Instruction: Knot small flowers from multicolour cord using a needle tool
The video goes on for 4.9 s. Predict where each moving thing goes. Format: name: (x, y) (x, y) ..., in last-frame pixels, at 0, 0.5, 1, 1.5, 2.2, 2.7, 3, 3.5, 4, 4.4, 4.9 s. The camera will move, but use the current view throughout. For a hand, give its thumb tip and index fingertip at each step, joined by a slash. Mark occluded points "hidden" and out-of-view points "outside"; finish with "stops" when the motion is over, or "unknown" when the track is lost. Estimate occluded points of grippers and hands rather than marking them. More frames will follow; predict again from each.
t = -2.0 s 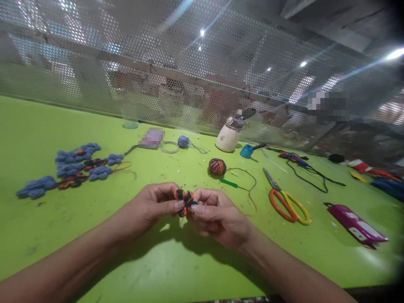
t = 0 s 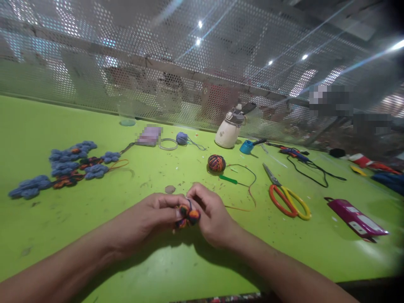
multicolour cord flower: (187, 216) (185, 202) (179, 201) (174, 204) (177, 202) (179, 210) (182, 200) (181, 204) (182, 206) (181, 204) (183, 217)
multicolour cord strand: (251, 189) (251, 189) (251, 189) (251, 189) (251, 189) (189, 240) (195, 234) (190, 236) (186, 238) (187, 237) (190, 239)
left hand: (187, 212)/(195, 211) (187, 203)/(183, 203) (178, 202)/(181, 202) (176, 209)/(182, 212) (177, 207)/(181, 209) unknown
right hand: (189, 196)/(192, 207) (189, 196)/(187, 201) (186, 210)/(185, 210) (179, 215)/(186, 214) (182, 208)/(185, 212) (185, 205)/(189, 213) (188, 197)/(191, 202) (186, 204)/(193, 207) (184, 204)/(190, 206) (187, 217)/(195, 209) (188, 220)/(195, 215)

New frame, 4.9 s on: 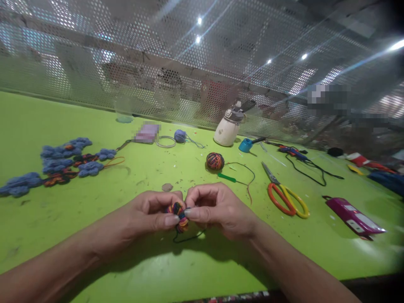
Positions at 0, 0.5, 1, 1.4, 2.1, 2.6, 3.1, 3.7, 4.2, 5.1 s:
multicolour cord flower: (179, 215) (182, 200) (175, 210) (174, 205) (177, 218) (180, 208) (175, 215) (176, 191) (177, 194) (173, 198)
left hand: (183, 220)/(183, 222) (183, 198)/(182, 199) (182, 214)/(182, 213) (182, 209)/(181, 209) (179, 220)/(175, 224) (182, 212)/(188, 203) (175, 217)/(181, 211) (178, 187)/(183, 188) (174, 187)/(179, 194) (177, 186)/(173, 193)
right hand: (184, 219)/(192, 214) (188, 195)/(187, 198) (181, 216)/(188, 219) (180, 209)/(185, 214) (185, 220)/(192, 221) (189, 200)/(192, 201) (181, 204)/(188, 207) (188, 181)/(186, 188) (175, 199)/(184, 201) (181, 194)/(181, 186)

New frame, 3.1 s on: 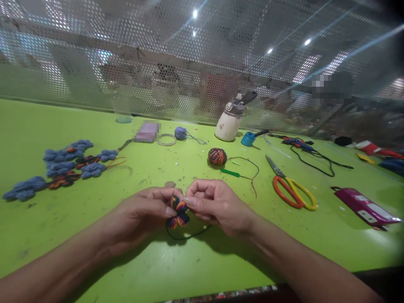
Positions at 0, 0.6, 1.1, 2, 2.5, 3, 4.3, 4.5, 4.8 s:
multicolour cord flower: (179, 212) (179, 188) (180, 191) (177, 195) (170, 196) (171, 199) (169, 198) (170, 197) (174, 208)
multicolour cord strand: (184, 238) (192, 229) (190, 230) (188, 232) (202, 234) (176, 216) (180, 213) (211, 222) (202, 226)
left hand: (179, 215)/(184, 208) (180, 184)/(186, 185) (177, 184)/(182, 191) (180, 183)/(176, 191) (158, 172)/(161, 171) (167, 200)/(175, 187) (168, 201)/(176, 188) (170, 198)/(179, 179) (180, 195)/(187, 177)
right hand: (184, 201)/(191, 204) (190, 178)/(189, 185) (178, 196)/(187, 198) (184, 191)/(184, 183) (191, 184)/(191, 187) (179, 218)/(179, 219) (182, 214)/(188, 218) (186, 191)/(185, 190) (182, 187)/(186, 195)

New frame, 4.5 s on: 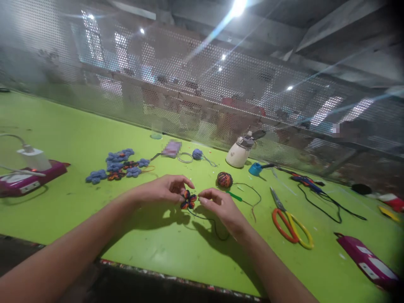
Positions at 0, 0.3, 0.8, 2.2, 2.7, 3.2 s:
multicolour cord flower: (188, 200) (190, 209) (194, 198) (194, 192) (194, 196) (189, 188)
multicolour cord strand: (213, 226) (206, 228) (204, 217) (206, 224) (199, 217) (192, 206)
left hand: (187, 202)/(194, 190) (194, 201)/(200, 190) (195, 198)/(198, 193) (193, 202)/(196, 187) (192, 205)/(197, 188) (188, 196)/(190, 188)
right hand: (198, 200)/(196, 200) (197, 196)/(197, 204) (195, 197)/(196, 203) (195, 199)/(197, 203) (194, 205)/(197, 201) (190, 200)/(186, 203)

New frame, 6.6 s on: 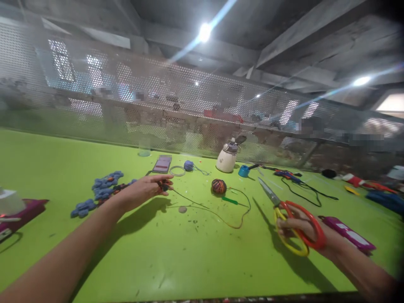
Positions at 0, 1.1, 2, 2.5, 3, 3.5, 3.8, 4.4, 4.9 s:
multicolour cord flower: (163, 185) hidden (158, 181) (149, 184) (146, 187) (143, 191) stops
orange and yellow scissors: (290, 217) (186, 222) (189, 225) (232, 235) (266, 212) (275, 218) stops
multicolour cord strand: (208, 210) hidden (202, 217) (202, 217) (202, 217) (202, 217) (202, 217) (199, 210) (204, 217)
right hand: (277, 220)/(275, 217) (173, 223)/(181, 228) (175, 229)/(183, 233) (222, 238)/(221, 233) (264, 209)/(267, 205) (193, 207)/(197, 206) (173, 201)/(174, 195) (199, 210)/(201, 214) (224, 187)/(225, 190)

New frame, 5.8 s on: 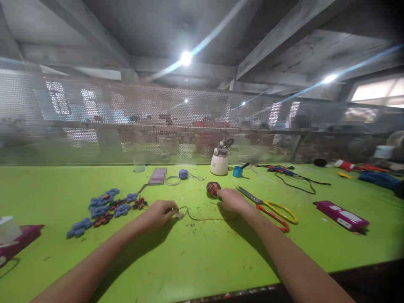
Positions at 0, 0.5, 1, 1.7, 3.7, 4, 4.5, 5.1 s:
green-handled needle hook: (219, 198) (205, 196) (209, 196) (206, 199) (209, 194) (203, 203) (205, 203) (207, 197)
multicolour cord strand: (196, 219) (193, 217) (201, 209) (204, 216) (194, 222) (193, 224) (192, 229) (195, 208)
left hand: (180, 212)/(179, 214) (190, 215)/(191, 210) (196, 206)/(192, 212) (193, 197)/(195, 210) (195, 201)/(195, 206) (199, 208)/(195, 215) (196, 206)/(195, 216) (196, 207)/(194, 205)
right hand: (218, 202)/(218, 196) (193, 199)/(194, 201) (197, 204)/(202, 209) (193, 199)/(196, 206) (195, 191)/(193, 198) (188, 207)/(191, 210) (191, 213)/(190, 205) (192, 200)/(198, 205)

